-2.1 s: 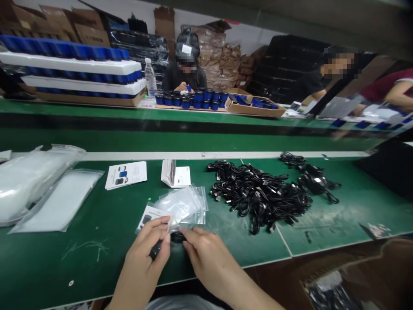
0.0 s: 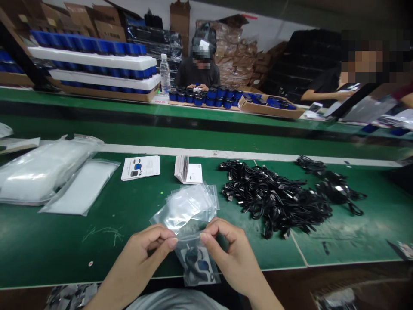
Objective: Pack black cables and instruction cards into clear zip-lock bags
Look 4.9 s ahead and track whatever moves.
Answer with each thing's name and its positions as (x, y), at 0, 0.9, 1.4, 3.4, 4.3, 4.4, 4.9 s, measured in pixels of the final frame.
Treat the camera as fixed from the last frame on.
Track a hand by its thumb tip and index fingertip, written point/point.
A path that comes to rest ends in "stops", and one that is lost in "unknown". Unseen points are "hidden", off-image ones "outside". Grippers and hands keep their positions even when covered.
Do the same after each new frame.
clear zip-lock bag with instruction card: (197, 259) (180, 255) (181, 250) hidden hidden hidden hidden
bundled black cable: (196, 263) (179, 259) (181, 257) hidden hidden hidden hidden
clear zip-lock bag: hidden hidden hidden (162, 228) (182, 230) (182, 229) (179, 233)
left hand: (176, 237)/(176, 248) (170, 233)/(179, 239) (177, 226)/(183, 232) (133, 282)/(135, 284) (178, 235)/(179, 250) (177, 235)/(179, 243) (172, 234)/(168, 252)
right hand: (202, 233)/(205, 248) (181, 240)/(181, 234) (190, 228)/(185, 234) (187, 216)/(186, 227) (187, 238)/(181, 247) (187, 234)/(181, 237) (191, 233)/(189, 245)

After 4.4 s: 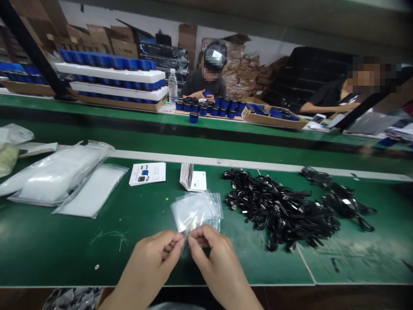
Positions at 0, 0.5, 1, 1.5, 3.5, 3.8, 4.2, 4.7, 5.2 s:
clear zip-lock bag: (187, 236) (184, 239) (164, 221) (166, 221) (170, 229) (172, 222) (176, 215) (172, 215) (171, 221)
white instruction card: hidden hidden hidden (193, 176) (171, 229) (171, 220) (176, 214) (173, 213) (171, 218)
bundled black cable: hidden hidden hidden hidden hidden hidden hidden (237, 212) (193, 245)
left hand: (182, 242)/(183, 250) (177, 240)/(173, 258) (164, 233)/(157, 251) (167, 235)/(161, 249) (183, 254)/(184, 256) (183, 246)/(181, 254) (191, 234)/(187, 249) (184, 235)/(184, 244) (178, 242)/(180, 246)
right hand: (192, 241)/(186, 243) (195, 240)/(193, 253) (185, 220)/(186, 219) (192, 175)/(192, 177) (190, 242)/(189, 234) (234, 215)/(226, 214) (259, 183)/(255, 180) (236, 217)/(224, 215) (193, 249)/(185, 234)

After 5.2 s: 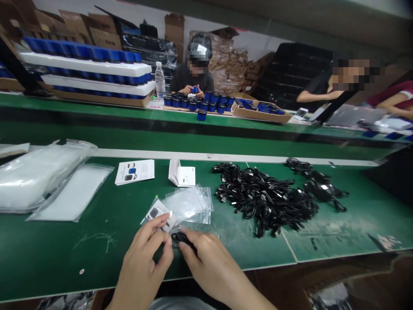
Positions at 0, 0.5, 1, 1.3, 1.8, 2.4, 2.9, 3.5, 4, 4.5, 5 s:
clear zip-lock bag: (159, 218) (160, 216) (162, 220) (161, 221) (166, 218) (167, 210) (170, 216) (170, 215) (170, 217) (176, 219) (167, 258)
white instruction card: (159, 215) (159, 213) (160, 216) (160, 218) (165, 216) (167, 209) (169, 213) (168, 213) (169, 215) (174, 216) (167, 260)
bundled black cable: (183, 239) (178, 240) (172, 231) (173, 234) (183, 235) (194, 240) (180, 226) (176, 221) (177, 229) (178, 224) (164, 250)
left hand: (167, 238)/(170, 241) (169, 242)/(172, 246) (168, 243)/(172, 248) (166, 239)/(169, 244) (166, 236)/(171, 241) (170, 226)/(174, 231) (175, 236)/(181, 238) (174, 238)/(179, 241) (170, 236)/(175, 239) (174, 240)/(180, 246) (178, 258)/(179, 229)
right hand: (183, 243)/(175, 230) (182, 256)/(171, 237) (184, 239)/(176, 242) (189, 240)/(184, 246) (202, 239)/(200, 254) (207, 244)/(208, 254) (192, 235)/(184, 234) (194, 235)/(184, 233) (195, 237)/(188, 237) (191, 229)/(184, 231) (180, 248)/(177, 262)

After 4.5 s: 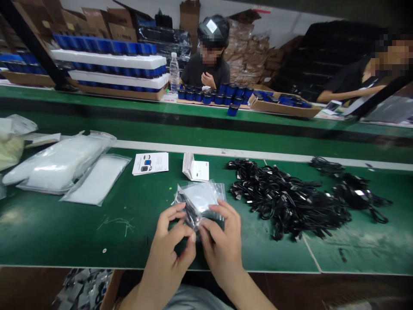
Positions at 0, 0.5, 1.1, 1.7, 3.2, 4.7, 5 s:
clear zip-lock bag: (190, 212) (181, 249) (191, 242) (194, 239) (194, 245) hidden hidden
white instruction card: (188, 209) (181, 251) (190, 246) (193, 243) (194, 250) hidden hidden
bundled black cable: (192, 217) (179, 241) (193, 243) (194, 243) (194, 252) hidden hidden
left hand: (188, 232)/(194, 239) (192, 251)/(193, 222) (183, 220)/(184, 227) (184, 224)/(186, 233) (191, 228)/(192, 238) unknown
right hand: (206, 224)/(198, 225) (195, 241)/(192, 254) (211, 225)/(210, 234) (211, 227)/(211, 236) (204, 230)/(201, 242) (194, 212)/(196, 200) (195, 219)/(190, 214)

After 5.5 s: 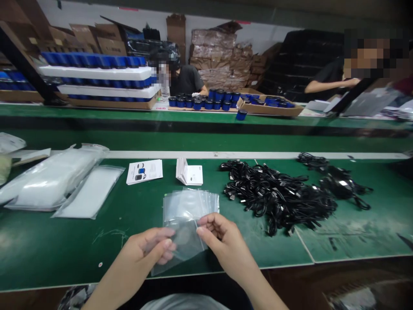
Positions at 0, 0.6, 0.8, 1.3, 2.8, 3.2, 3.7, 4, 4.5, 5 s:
clear zip-lock bag: (179, 246) (176, 244) (175, 244) (176, 238) (159, 238) (168, 229) (169, 226) (170, 226) (169, 226) (158, 208)
white instruction card: hidden hidden hidden hidden hidden hidden hidden hidden (191, 173) (173, 242)
left hand: (169, 236)/(171, 229) (176, 247)/(184, 243) (180, 251)/(188, 244) (181, 251)/(187, 242) (172, 246)/(166, 263) (166, 242)/(160, 260) (168, 238)/(164, 254) (169, 238)/(164, 256) (168, 236)/(165, 253) (156, 217)/(157, 228)
right hand: (199, 227)/(199, 225) (178, 238)/(178, 248) (178, 239)/(177, 251) (179, 242)/(174, 250) (192, 239)/(190, 252) (189, 231)/(189, 237) (177, 149)/(182, 168) (186, 151)/(190, 162) (189, 164)/(193, 173) (183, 242)/(182, 256)

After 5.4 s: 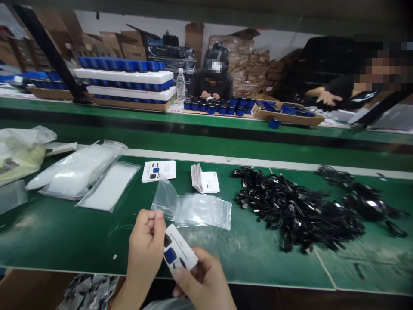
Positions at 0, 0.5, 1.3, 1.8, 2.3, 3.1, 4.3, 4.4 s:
clear zip-lock bag: (165, 201) (176, 207) (181, 214) (174, 234) (177, 229) stops
white instruction card: (179, 251) (188, 244) (193, 237) (173, 234) (175, 227) stops
bundled black cable: hidden hidden hidden hidden hidden (247, 220) (243, 205) (250, 211)
left hand: (160, 214)/(159, 225) (174, 225)/(172, 236) (191, 248)/(193, 257) unknown
right hand: (177, 264)/(181, 255) (199, 254)/(191, 247) (202, 254)/(200, 273) (194, 251)/(185, 247) (281, 185)/(275, 181) (245, 203)/(241, 204) (247, 207)/(247, 208) (251, 209)/(250, 211)

